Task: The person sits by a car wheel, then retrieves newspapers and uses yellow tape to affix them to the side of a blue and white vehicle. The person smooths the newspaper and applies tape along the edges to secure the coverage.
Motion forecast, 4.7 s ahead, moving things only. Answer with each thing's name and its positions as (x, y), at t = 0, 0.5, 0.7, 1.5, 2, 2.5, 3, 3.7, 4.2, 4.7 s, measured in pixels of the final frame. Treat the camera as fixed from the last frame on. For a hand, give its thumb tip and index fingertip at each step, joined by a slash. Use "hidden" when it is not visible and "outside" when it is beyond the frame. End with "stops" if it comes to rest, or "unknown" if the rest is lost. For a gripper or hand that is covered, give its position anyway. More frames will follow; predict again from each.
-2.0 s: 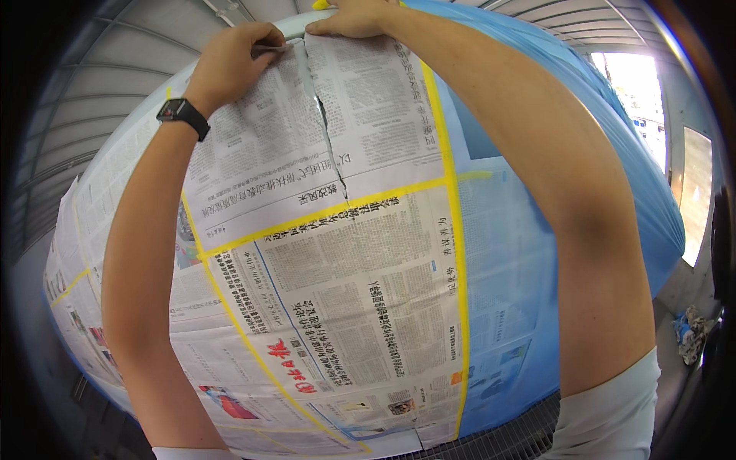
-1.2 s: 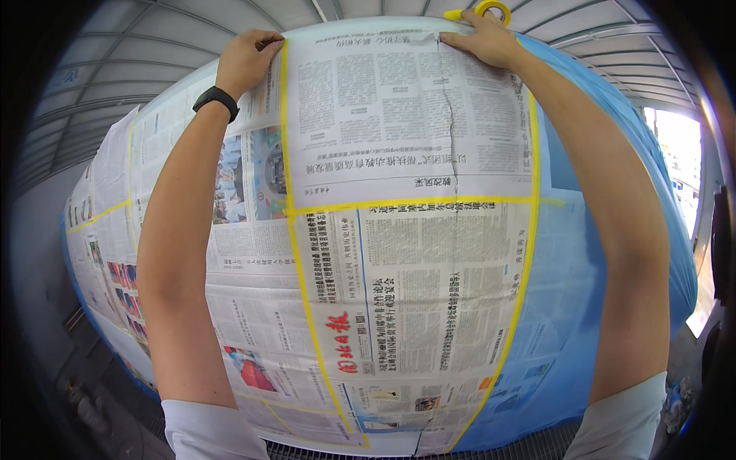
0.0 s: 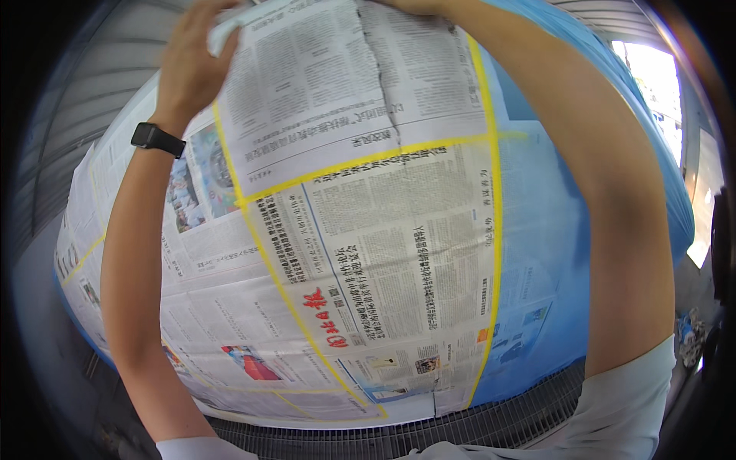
yellow masking tape roll: hidden outside outside (464, 50) (467, 93) (494, 197) (502, 282) (486, 359) (487, 344) (485, 357)
newspaper sheet with red masthead: (391, 270) (391, 270) (391, 270) (391, 270) (390, 273) (389, 286) (396, 301) (394, 307) (395, 307) (401, 314)
left hand: (237, 27)/(237, 0) (209, 43)/(212, 30) (204, 52)/(207, 45) (310, 49)/(335, 11) (352, 135)/(379, 126) (350, 154)/(372, 156) (384, 222)/(393, 226) (407, 335)/(431, 334) (425, 343)/(435, 335) (431, 342)/(436, 336)
right hand: outside (413, 23)/outside (415, 23)/outside (399, 36)/outside (413, 144)/(430, 82) (433, 232)/(464, 182) (440, 292)/(478, 260) (442, 362)/(474, 344) (438, 346)/(470, 329) (440, 353)/(470, 341)

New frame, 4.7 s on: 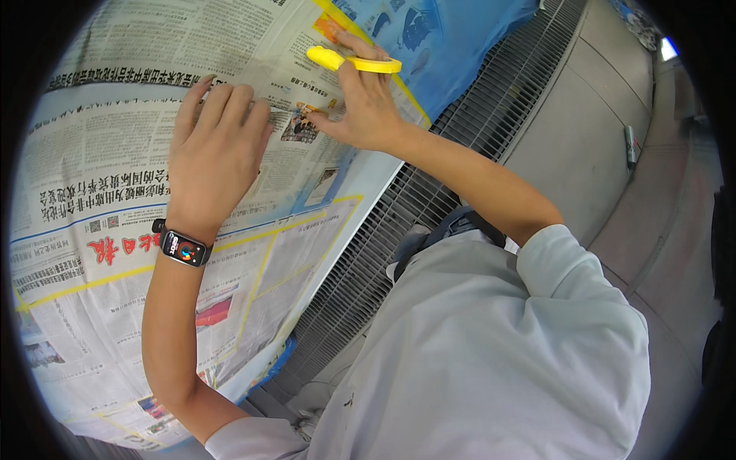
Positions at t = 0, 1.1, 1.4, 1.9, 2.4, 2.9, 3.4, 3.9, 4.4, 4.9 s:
yellow masking tape roll: (373, 64) (395, 71) (412, 78) (400, 143) (414, 178) (436, 194) (450, 204) (476, 210) (498, 187) (546, 136)
newspaper sheet with red masthead: (184, 149) (244, 139) (242, 120) (266, 110) stops
left hand: (265, 121)/(260, 109) (313, 120)/(321, 102) (327, 144)/(346, 120) (349, 147)/(357, 126) (352, 152)/(364, 130) (355, 152)/(353, 137) (360, 154)/(359, 141) (369, 145)/(365, 133) (374, 166)/(370, 169) (378, 158)/(374, 160)
right hand: (311, 112)/(327, 64) (341, 108)/(361, 66) (360, 107)/(386, 72) (371, 160)/(374, 138) (388, 191)/(393, 174) (414, 207)/(418, 191) (426, 216)/(434, 200) (450, 219)/(461, 202) (479, 206)/(482, 186) (543, 162)/(534, 144)

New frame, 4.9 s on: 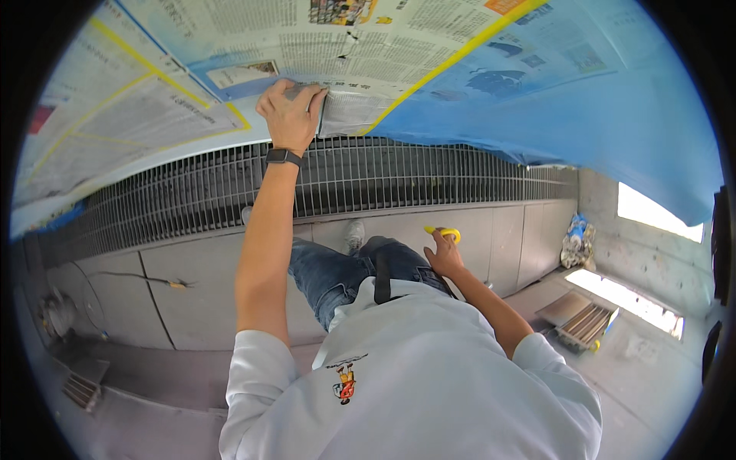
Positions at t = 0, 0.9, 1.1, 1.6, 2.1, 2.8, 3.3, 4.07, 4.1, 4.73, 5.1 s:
yellow masking tape roll: (450, 236) (448, 228) (444, 222) (445, 220) (453, 229) (451, 191) (454, 159) (455, 155) (455, 156) (451, 154) (445, 154)
left hand: (323, 92)/(318, 89) (328, 98)/(328, 93) (329, 98)/(328, 94) (333, 107)/(324, 99) (361, 107)/(334, 101) (351, 105)/(340, 104) (345, 113)/(341, 108) (355, 107)/(357, 104) stops
right hand: (426, 250)/(433, 231) (427, 246)/(431, 228) (424, 242)/(428, 223) (426, 241)/(428, 222) (435, 249)/(438, 234) (436, 214)/(438, 198) (447, 184)/(443, 169) (447, 182)/(443, 172) (447, 183)/(442, 173) (443, 180)/(437, 172) (437, 177)/(436, 169)

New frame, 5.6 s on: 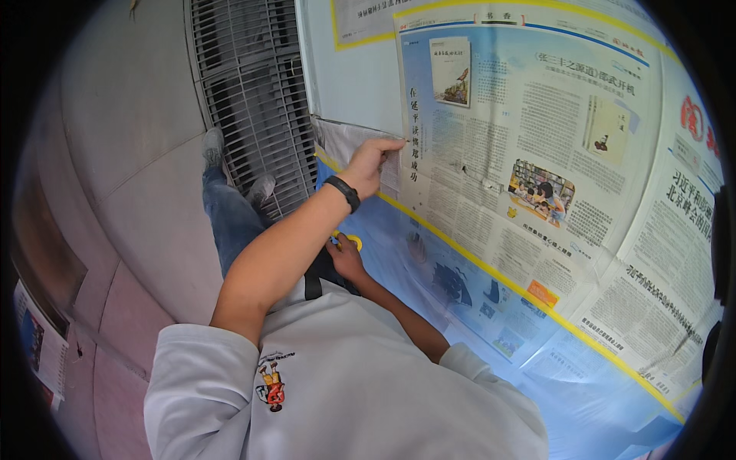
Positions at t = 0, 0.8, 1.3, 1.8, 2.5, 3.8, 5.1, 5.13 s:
yellow masking tape roll: (353, 243) (337, 207) (299, 97) outside hidden hidden hidden hidden
left hand: (401, 140)/(404, 145) (379, 132)/(373, 144) (262, 4)/(266, 11) unknown
right hand: (326, 244)/(332, 239) (307, 202)/(318, 202) (273, 87)/(275, 96) outside unknown

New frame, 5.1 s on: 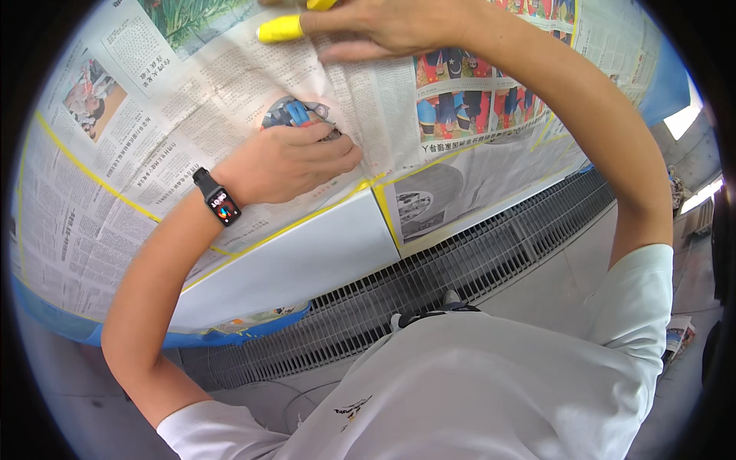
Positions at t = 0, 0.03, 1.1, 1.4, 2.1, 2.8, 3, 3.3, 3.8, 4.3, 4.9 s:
yellow masking tape roll: (322, 3) (323, 4) outside outside outside hidden hidden outside outside outside outside
left hand: (321, 169)/(349, 147) (319, 164)/(347, 141) (286, 151)/(327, 96) (290, 181)/(321, 139) (293, 139)/(329, 116) (277, 40)/outside (271, 30)/outside (270, 24)/outside (268, 31)/outside outside outside
right hand: (328, 51)/(289, 26) (328, 55)/(287, 28) (320, 37)/(292, 12) (323, 34)/(292, 11) (330, 29)/(317, 17) unknown

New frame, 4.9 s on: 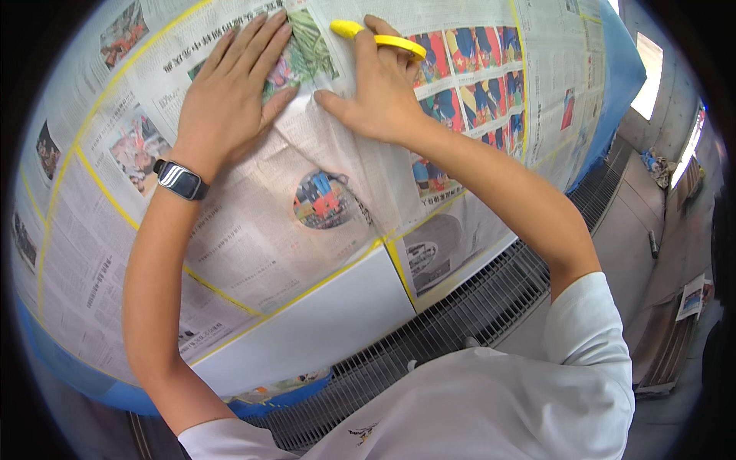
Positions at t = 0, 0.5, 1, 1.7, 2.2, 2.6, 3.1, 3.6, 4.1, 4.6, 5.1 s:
yellow masking tape roll: (399, 47) (400, 67) (442, 31) outside outside (432, 22) (471, 217) (548, 216) (589, 217) (596, 166) (587, 147)
left hand: (288, 80)/(290, 22) (304, 193)/(306, 135) (335, 253)/(332, 214) (308, 286)/(296, 253) (279, 267)/(276, 225) (278, 130)/(291, 69) (380, 119)/(405, 77) (495, 192)/(511, 163) (517, 273)/(515, 258) (546, 225)/(541, 218) (559, 243)/(548, 244)
right hand: (321, 93)/(359, 32) (324, 111)/(345, 42) (390, 81)/(418, 29) outside (317, 17)/outside (358, 78)/(397, 6) (446, 249)/(444, 221) (543, 246)/(541, 227) (590, 215)/(590, 206) (594, 154)/(590, 159) (584, 138)/(581, 141)

